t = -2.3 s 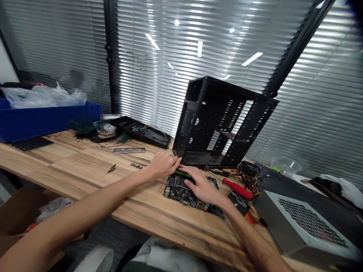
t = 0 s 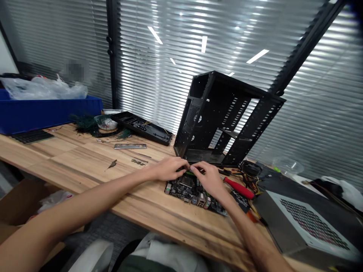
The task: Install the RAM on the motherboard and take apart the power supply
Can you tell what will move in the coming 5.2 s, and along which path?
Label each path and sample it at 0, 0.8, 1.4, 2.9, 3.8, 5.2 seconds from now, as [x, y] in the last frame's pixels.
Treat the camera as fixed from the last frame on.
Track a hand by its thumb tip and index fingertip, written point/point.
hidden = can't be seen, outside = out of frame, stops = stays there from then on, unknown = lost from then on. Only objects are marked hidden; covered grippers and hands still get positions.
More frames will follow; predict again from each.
black motherboard with green slots: [193, 193] [193, 193] [193, 193] [191, 193] [192, 199] [193, 207]
left hand: [185, 171]/[188, 170] [181, 162]/[187, 162] [183, 158]/[188, 158] [180, 156]/[174, 157] [174, 176]/[180, 173] [189, 172]/[188, 170]
right hand: [193, 167]/[189, 169] [193, 168]/[190, 170] [192, 170]/[191, 170] [196, 170]/[195, 169] [194, 172]/[195, 169] [198, 185]/[201, 179]

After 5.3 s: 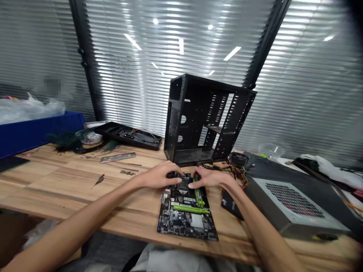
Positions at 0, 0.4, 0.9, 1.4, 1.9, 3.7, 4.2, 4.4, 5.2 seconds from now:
left hand: [182, 181]/[184, 176] [184, 196]/[191, 183] [181, 193]/[189, 187] [177, 194]/[189, 189] [175, 193]/[192, 190] [179, 190]/[192, 187] [180, 189]/[193, 187] [179, 189]/[192, 187] [177, 189]/[194, 188]
right hand: [190, 188]/[192, 179] [189, 196]/[190, 177] [191, 196]/[186, 178] [192, 197]/[187, 181] [192, 196]/[191, 183] [181, 160]/[189, 164] [179, 170]/[187, 168] [180, 173]/[187, 166] unknown

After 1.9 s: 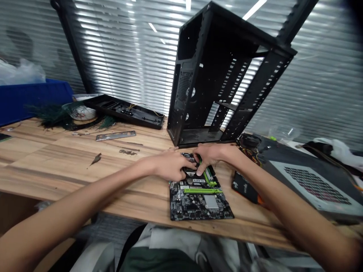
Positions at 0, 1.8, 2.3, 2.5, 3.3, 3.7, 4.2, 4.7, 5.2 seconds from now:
left hand: [182, 174]/[200, 171] [186, 171]/[200, 168] [187, 171]/[200, 169] [186, 171]/[199, 168] [183, 170]/[202, 169] [184, 171]/[203, 170] [185, 171]/[203, 169] [184, 171]/[204, 169] [187, 167]/[203, 169]
right hand: [199, 177]/[198, 164] [186, 140]/[193, 144] [184, 151]/[192, 148] [185, 154]/[192, 146] unknown

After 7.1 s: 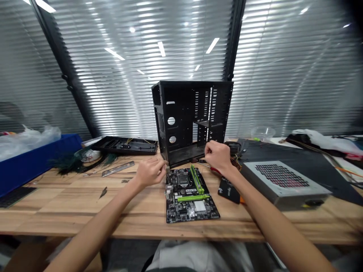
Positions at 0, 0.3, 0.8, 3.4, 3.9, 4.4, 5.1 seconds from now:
right hand: [210, 152]/[208, 155] [214, 152]/[214, 155] [213, 152]/[211, 156] [191, 165]/[192, 164] unknown

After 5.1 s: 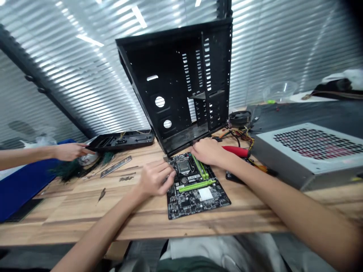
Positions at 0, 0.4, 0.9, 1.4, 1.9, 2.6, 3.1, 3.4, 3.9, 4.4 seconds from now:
black plastic case front panel: [122, 141] [122, 141] [122, 141] [116, 177] [117, 176] [113, 174] [112, 168] [111, 167] [115, 170] [117, 172]
left hand: [173, 173]/[173, 177] [174, 174]/[172, 178] [173, 171]/[169, 177] [139, 158]/[139, 155] [134, 161]/[137, 160] [133, 155]/[134, 155] [127, 150]/[128, 150] [125, 148]/[126, 148] [130, 151]/[132, 150] [135, 153]/[136, 153]

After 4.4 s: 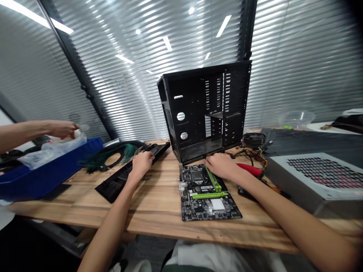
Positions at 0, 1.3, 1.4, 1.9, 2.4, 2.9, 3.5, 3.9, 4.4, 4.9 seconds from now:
black plastic case front panel: [132, 172] [132, 177] [132, 176] [129, 160] [139, 142] [153, 130] [157, 120] [159, 119] [164, 122] [159, 120]
left hand: [153, 157]/[154, 157] [156, 172]/[152, 172] [154, 171]/[151, 171] [141, 147]/[139, 151] [142, 126]/[140, 130] [151, 110]/[150, 112] [154, 119]/[157, 121] [157, 121]/[160, 125] [163, 120]/[164, 122] [160, 121]/[159, 122]

